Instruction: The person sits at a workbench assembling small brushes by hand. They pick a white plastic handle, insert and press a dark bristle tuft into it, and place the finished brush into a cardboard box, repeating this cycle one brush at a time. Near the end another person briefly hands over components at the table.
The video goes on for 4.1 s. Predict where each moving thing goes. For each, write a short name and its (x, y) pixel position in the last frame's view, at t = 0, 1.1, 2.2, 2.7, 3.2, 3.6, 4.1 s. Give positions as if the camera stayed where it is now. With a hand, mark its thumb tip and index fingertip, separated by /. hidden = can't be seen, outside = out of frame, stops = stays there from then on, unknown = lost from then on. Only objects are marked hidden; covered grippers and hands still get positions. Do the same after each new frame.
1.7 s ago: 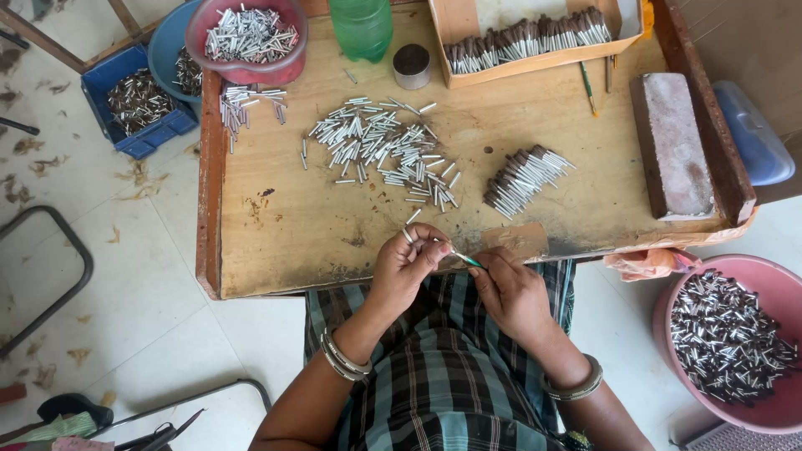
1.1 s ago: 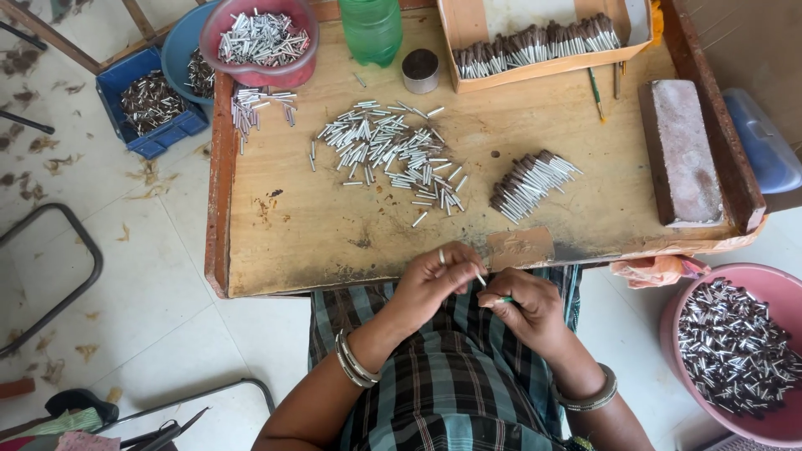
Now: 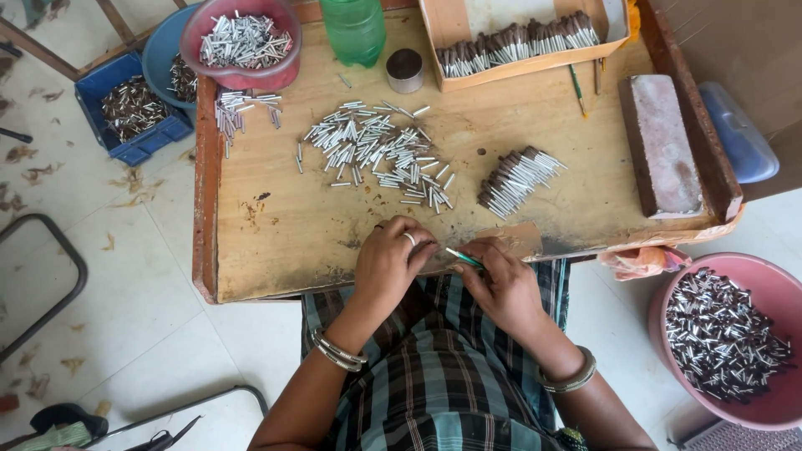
thin green stick tool: (471, 262) (478, 275) (584, 142) (565, 153) stops
bunch of silver ferrules with brown bristles: (519, 182) (519, 182) (529, 171) (527, 169) (532, 173) (544, 161) (542, 174)
left hand: (434, 249)/(428, 242) (451, 261)/(441, 259) (503, 115)/(513, 97) (521, 116)/(544, 102) (525, 104)/(549, 90) (550, 193)/(570, 96) (506, 212)/(560, 144)
right hand: (461, 268)/(465, 249) (472, 279)/(476, 272) (584, 143)/(593, 135) (562, 140)/(572, 119) (586, 140)/(580, 120) (622, 160)/(608, 131) (602, 168)/(584, 140)

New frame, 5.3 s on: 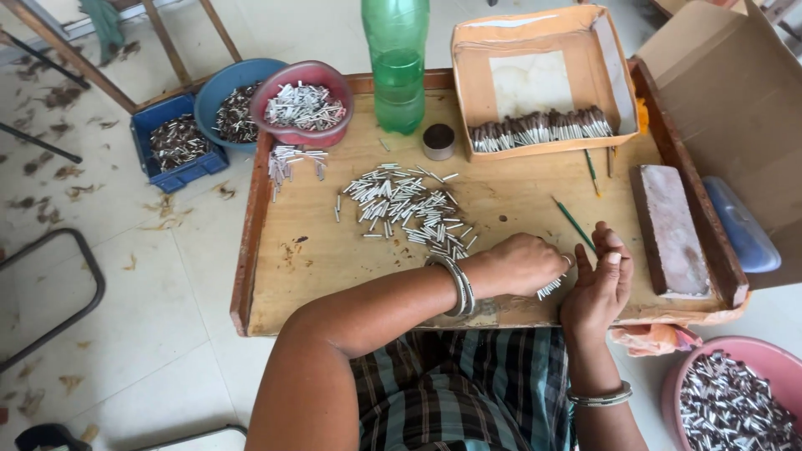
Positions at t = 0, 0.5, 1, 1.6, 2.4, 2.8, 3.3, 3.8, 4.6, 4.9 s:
bunch of silver ferrules with brown bristles: (549, 278) (488, 303) (437, 340) (426, 354) hidden hidden (454, 380) (474, 381) (488, 376) (494, 374)
left hand: (546, 273)/(542, 266) (508, 325)/(510, 295) (457, 361)/(459, 334) (457, 369)/(462, 345) (463, 381)/(468, 342) (465, 387)/(470, 337) (491, 398)/(485, 327) (470, 373)/(492, 316) (421, 411)/(401, 326) (430, 389)/(449, 288)
right hand: (614, 256)/(610, 238) (471, 346)/(492, 286) (443, 353)/(430, 317) (425, 394)/(411, 339) (434, 400)/(417, 346) (438, 406)/(419, 351) (442, 443)/(443, 333) (428, 413)/(409, 309) (440, 390)/(427, 282) (450, 380)/(438, 276)

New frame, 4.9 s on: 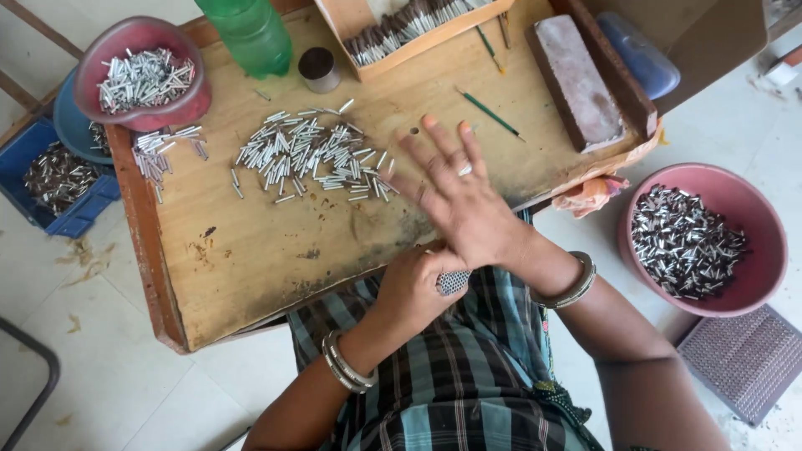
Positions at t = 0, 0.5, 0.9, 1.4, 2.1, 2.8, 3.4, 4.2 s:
bunch of silver ferrules with brown bristles: (451, 281) hidden hidden hidden (457, 258) (431, 255) (442, 255) (457, 256)
left hand: (388, 314)/(377, 206) (483, 213)/(539, 153) (455, 278)/(481, 260) (450, 275)/(424, 193) (457, 263)/(452, 219) (464, 254)/(434, 197) (471, 294)/(441, 203) (457, 308)/(459, 258)
right hand: (414, 302)/(375, 204) (421, 300)/(382, 210) (418, 335)/(380, 226) (437, 328)/(399, 193) (409, 272)/(379, 163) (482, 274)/(483, 178) (448, 287)/(403, 266) (384, 359)/(335, 262)

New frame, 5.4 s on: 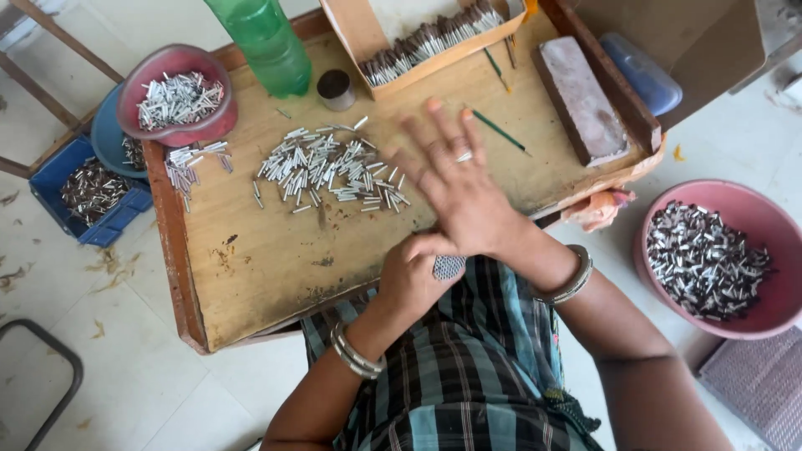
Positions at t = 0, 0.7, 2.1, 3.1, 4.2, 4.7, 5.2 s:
bunch of silver ferrules with brown bristles: (447, 266) (430, 254) (434, 260) (426, 263) (422, 260) (417, 257) (422, 262)
left hand: (454, 286)/(458, 249) (456, 239)/(419, 189) (452, 262)/(399, 194) (448, 254)/(404, 214) (441, 248)/(402, 216) (444, 251)/(389, 201) (445, 253)/(391, 205)
right hand: (398, 290)/(379, 180) (426, 285)/(423, 241) (443, 237)/(442, 236) (455, 238)/(450, 232) (445, 249)/(445, 239) (444, 252)/(443, 246) (450, 252)/(449, 243)

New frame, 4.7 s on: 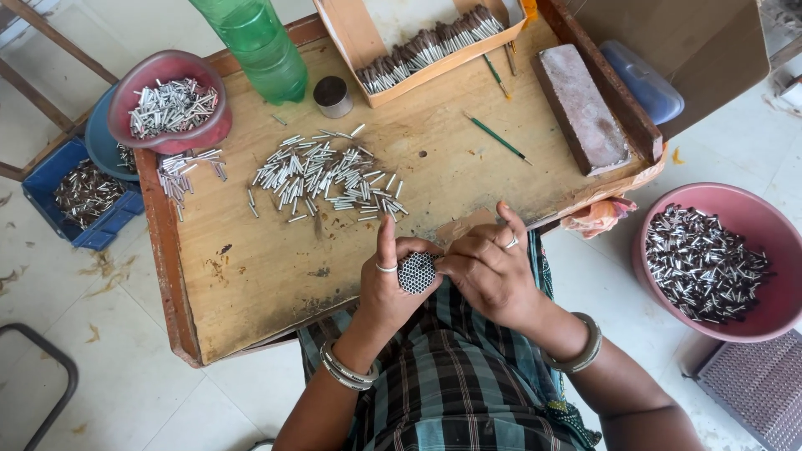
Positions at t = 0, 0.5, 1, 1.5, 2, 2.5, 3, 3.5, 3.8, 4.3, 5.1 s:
bunch of silver ferrules with brown bristles: (417, 273) (422, 278) (425, 280) (427, 282) (411, 265) (411, 280) (427, 278) (450, 261) (446, 256) (445, 266) (405, 64)
left hand: (443, 266)/(388, 218) (445, 267)/(391, 222) (445, 267)/(397, 228) (444, 270)/(409, 238) (444, 269)/(384, 199) (449, 296)/(419, 213) (455, 289)/(444, 245) (433, 272)/(448, 239) (460, 265)/(464, 224) (498, 287)/(498, 236) (396, 72)/(430, 32)
right hand: (444, 268)/(443, 262) (450, 268)/(449, 259) (457, 264)/(456, 257) (467, 253)/(459, 251) (462, 268)/(472, 248) (428, 308)/(397, 268) (426, 335)/(412, 235) (379, 364)/(332, 267) (370, 350)/(329, 262) (386, 295)/(366, 189) (493, 156)/(509, 119)

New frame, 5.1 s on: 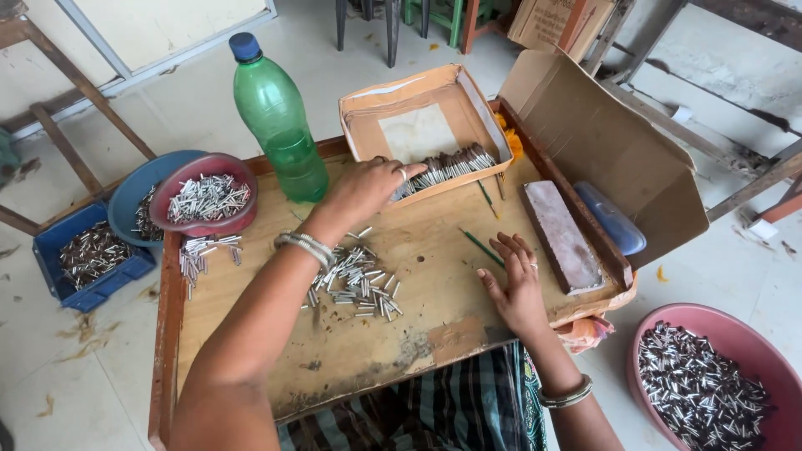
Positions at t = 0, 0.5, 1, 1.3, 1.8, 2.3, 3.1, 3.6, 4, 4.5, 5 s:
thin green stick tool: (484, 249) (484, 249) (484, 249) (484, 249) (484, 249) (484, 249) (484, 249) (484, 249) (484, 249) (470, 252) (405, 305)
left hand: (393, 191)/(424, 163) (422, 182)/(440, 175) (413, 172)/(453, 182) (401, 164)/(447, 169) (394, 160)/(402, 153) (391, 168)/(394, 163) (396, 161)/(402, 158) (414, 162)/(410, 152) (424, 161)/(413, 145) (358, 305)/(358, 295) (349, 320)/(345, 315)
right hand: (478, 272)/(492, 240) (478, 272)/(486, 243) (477, 276)/(483, 247) (478, 276)/(483, 250) (480, 275)/(484, 252) (480, 276)/(482, 253) (479, 276)/(481, 254) (482, 273)/(485, 250) (478, 261)/(484, 237) (468, 261)/(460, 248) (389, 316)/(387, 299)

